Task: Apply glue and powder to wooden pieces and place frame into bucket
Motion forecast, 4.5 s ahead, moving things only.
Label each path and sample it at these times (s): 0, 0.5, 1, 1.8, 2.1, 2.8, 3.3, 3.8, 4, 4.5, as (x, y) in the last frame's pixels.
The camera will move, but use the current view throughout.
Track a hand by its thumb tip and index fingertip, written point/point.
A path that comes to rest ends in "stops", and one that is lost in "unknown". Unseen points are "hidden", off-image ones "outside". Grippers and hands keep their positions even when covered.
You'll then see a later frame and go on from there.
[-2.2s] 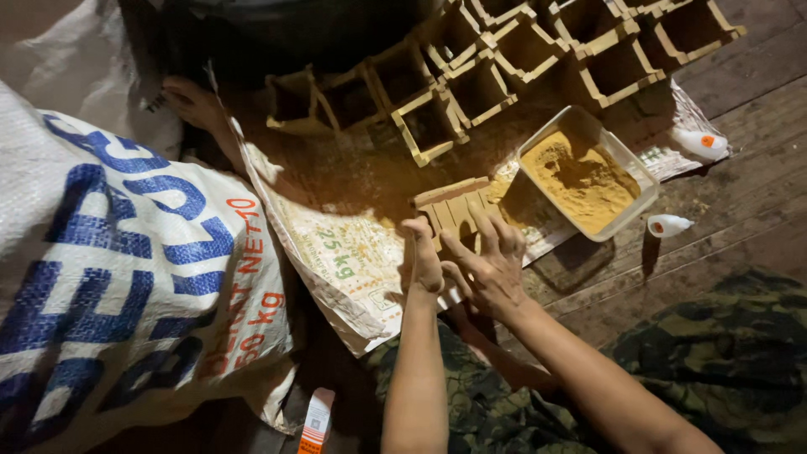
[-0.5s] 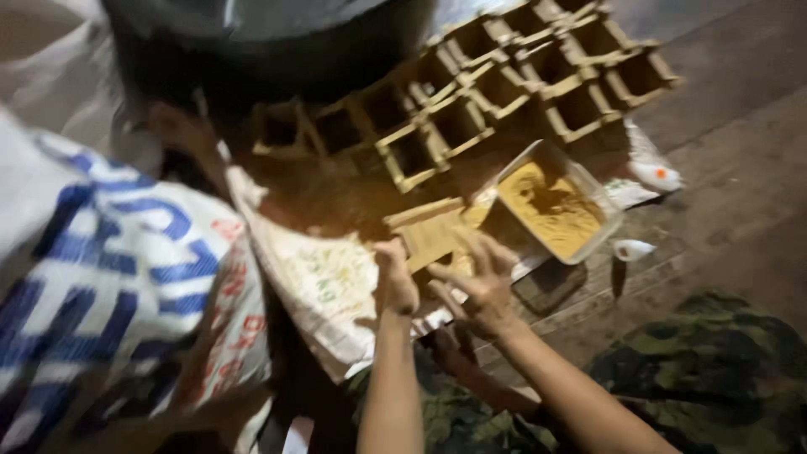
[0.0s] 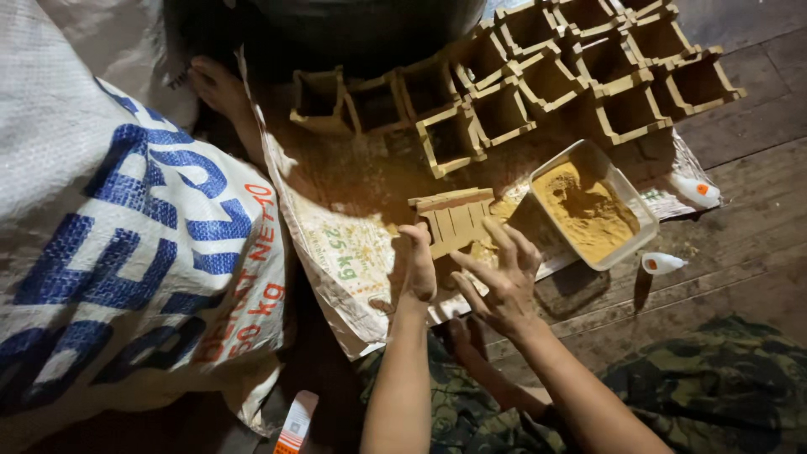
left hand: (409, 229)/(424, 217) (409, 241)/(414, 217) (398, 227)/(412, 217) (406, 223)/(419, 240) (407, 224)/(423, 228) (415, 221)/(429, 216) (418, 221)/(442, 229) (428, 227)/(440, 217) (428, 230)/(445, 229) (419, 228)/(436, 217)
right hand: (452, 272)/(456, 248) (450, 277)/(451, 254) (502, 260)/(509, 247) (496, 263)/(499, 255) (496, 265)/(499, 261) (499, 256)/(500, 251) (500, 253)/(504, 251) (460, 255)/(455, 251) (462, 262)/(452, 257) (469, 264)/(448, 261)

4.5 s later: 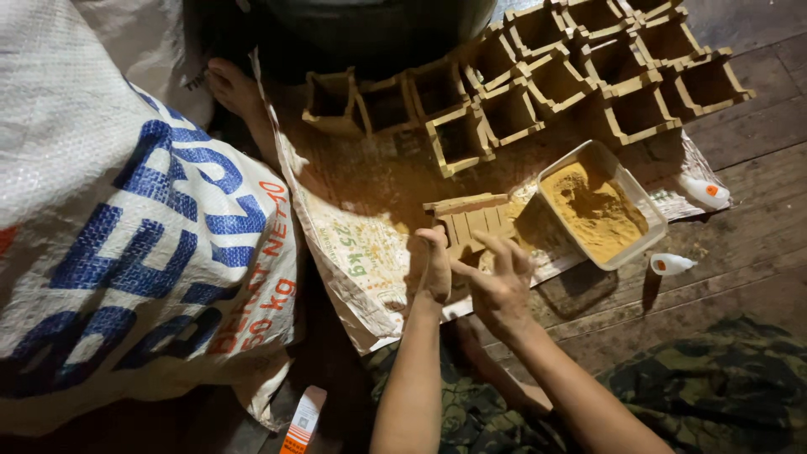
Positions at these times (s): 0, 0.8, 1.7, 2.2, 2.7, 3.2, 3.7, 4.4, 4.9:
small white glue bottle: (670, 264) (670, 264) (670, 264) (670, 264) (670, 264) (669, 264) (509, 282) (499, 275) (482, 275)
left hand: (426, 229)/(444, 218) (427, 227)/(438, 228) (427, 227)/(448, 243) (422, 232)/(445, 230) (429, 228)/(444, 230) (430, 231)/(444, 229) (423, 230)/(443, 234) stops
right hand: (477, 264)/(456, 260) (485, 254)/(493, 249) (467, 247)/(470, 250) (479, 250)/(460, 248) (506, 283)/(494, 274) (649, 260)/(697, 256) (489, 278)/(494, 262) (488, 279)/(493, 256) (487, 278)/(487, 267)

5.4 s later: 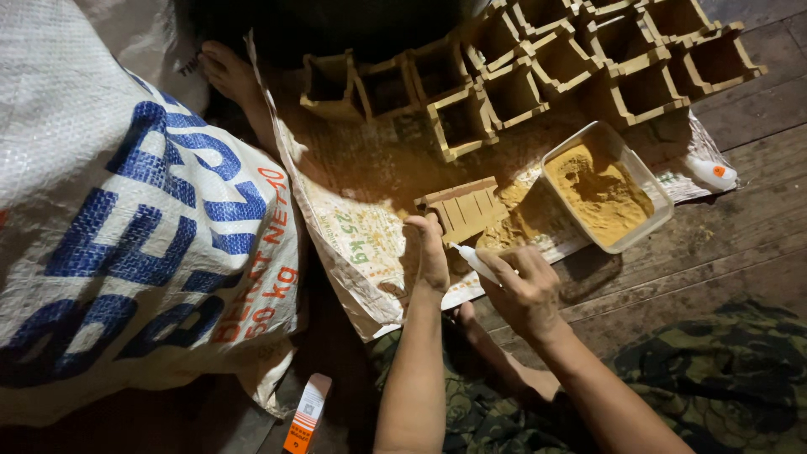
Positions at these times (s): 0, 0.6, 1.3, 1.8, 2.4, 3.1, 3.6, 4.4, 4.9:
small white glue bottle: (477, 261) (472, 261) (472, 261) (472, 261) (472, 260) (491, 252) (505, 246) (526, 238) (509, 251)
left hand: (423, 214)/(451, 223) (420, 213)/(452, 230) (420, 215)/(448, 231) (425, 215)/(453, 229) (424, 214)/(452, 233) (421, 212)/(446, 210) stops
right hand: (487, 267)/(481, 254) (483, 269)/(475, 257) (481, 264)/(471, 257) (483, 266)/(471, 258) (484, 265)/(469, 258) (501, 257)/(492, 250) (514, 249)/(504, 244) (533, 239)/(524, 233) (517, 252)/(510, 249)

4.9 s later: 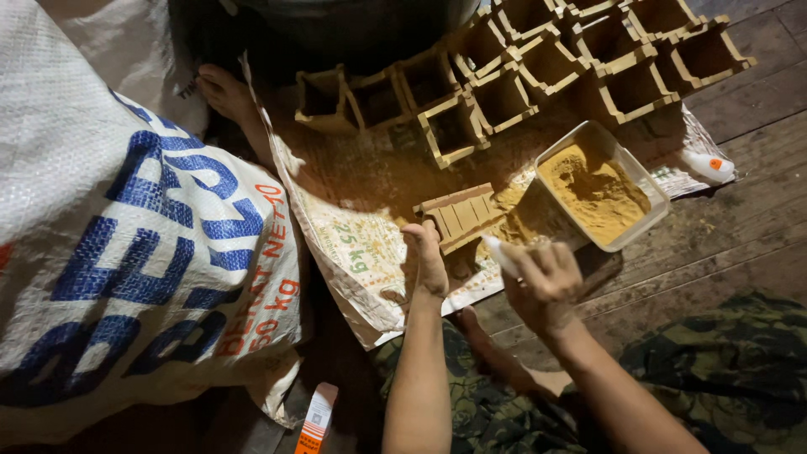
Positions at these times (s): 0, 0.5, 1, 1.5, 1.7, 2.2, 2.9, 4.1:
small square wooden frame box: (462, 218) (461, 219) (461, 222) (439, 236) (439, 225) (459, 226) (460, 225) (537, 291)
small white glue bottle: (501, 255) (482, 260) (499, 260) (706, 244) (701, 239) (683, 251) stops
left hand: (416, 222)/(438, 217) (419, 224)/(440, 222) (418, 224)/(444, 233) (431, 267)/(423, 230) (488, 243)/(443, 217) (463, 245)/(447, 224) (489, 322)/(467, 311) (525, 330)/(520, 325)
right hand: (512, 255)/(505, 252) (492, 262)/(484, 258) (509, 263)/(505, 253) (681, 238)/(709, 238) (681, 236)/(705, 239) (670, 254)/(703, 246) (516, 368)/(505, 356) (545, 303)/(541, 245)

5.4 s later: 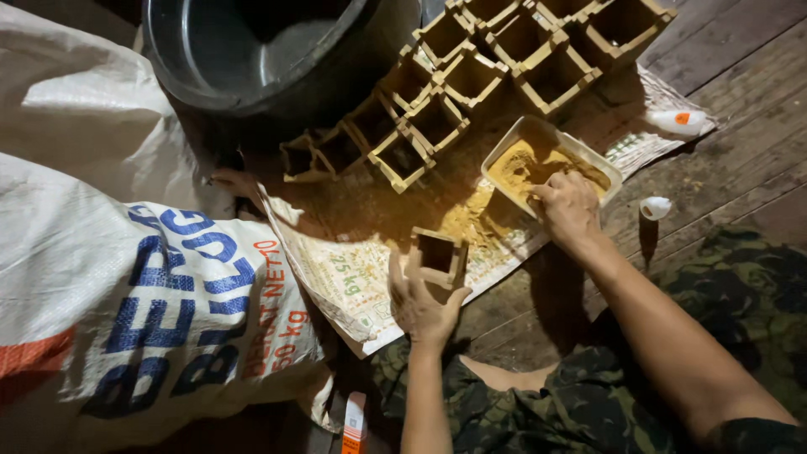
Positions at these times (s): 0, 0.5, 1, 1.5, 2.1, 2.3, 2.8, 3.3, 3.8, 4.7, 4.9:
small square wooden frame box: (438, 259) (444, 250) (452, 261) (457, 259) (463, 260) (463, 261) (455, 258) stops
left hand: (469, 287)/(417, 251) (474, 270)/(397, 246) (480, 293)/(419, 248) (464, 289)/(427, 241) (474, 283)/(438, 246) (476, 277)/(438, 247) (469, 289)/(431, 247) (469, 290)/(431, 247) (468, 287)/(430, 246) (474, 270)/(443, 243) (482, 270)/(447, 241)
right hand: (535, 206)/(537, 199) (535, 205)/(536, 200) (479, 234)/(476, 230) (479, 225)/(475, 222) (472, 231)/(473, 224) (479, 233)/(478, 214) (487, 236)/(476, 231) (493, 233)/(476, 227) (489, 229)/(479, 229) (477, 246)/(475, 242) (459, 255)/(457, 253)

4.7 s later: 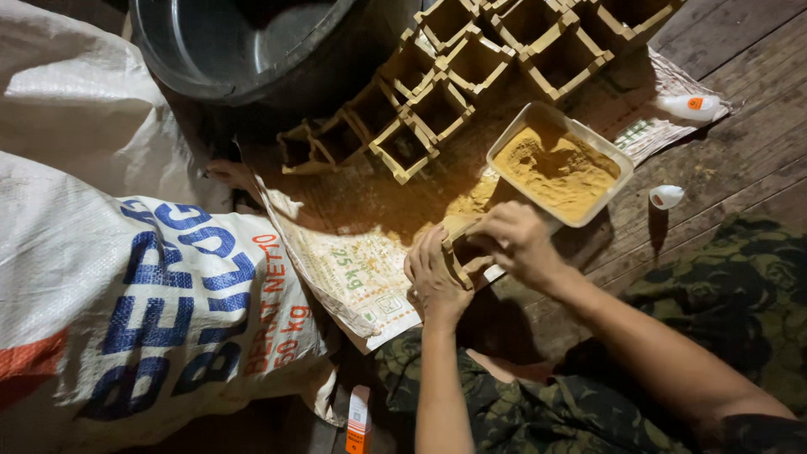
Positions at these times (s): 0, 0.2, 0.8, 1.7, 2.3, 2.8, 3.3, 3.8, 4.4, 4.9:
small square wooden frame box: (464, 250) (462, 248) (459, 247) (457, 248) (434, 247) (434, 240) (440, 239) (440, 239) (442, 236) (452, 234)
left hand: (478, 263)/(445, 236) (486, 264)/(451, 234) (463, 259)/(445, 235) (469, 261)/(442, 233) (455, 277)/(407, 227) (458, 270)/(407, 219) (455, 273)/(413, 217) (455, 275)/(414, 219) (456, 273)/(415, 219) (464, 272)/(425, 217)
right hand: (481, 238)/(478, 235) (462, 248)/(461, 246) (466, 255)/(455, 249) (455, 261)/(446, 248) (562, 199)/(567, 197) (494, 235)/(494, 227) (472, 251)/(477, 243) (469, 247)/(469, 235) (525, 195)/(528, 190) (542, 194)/(546, 193)

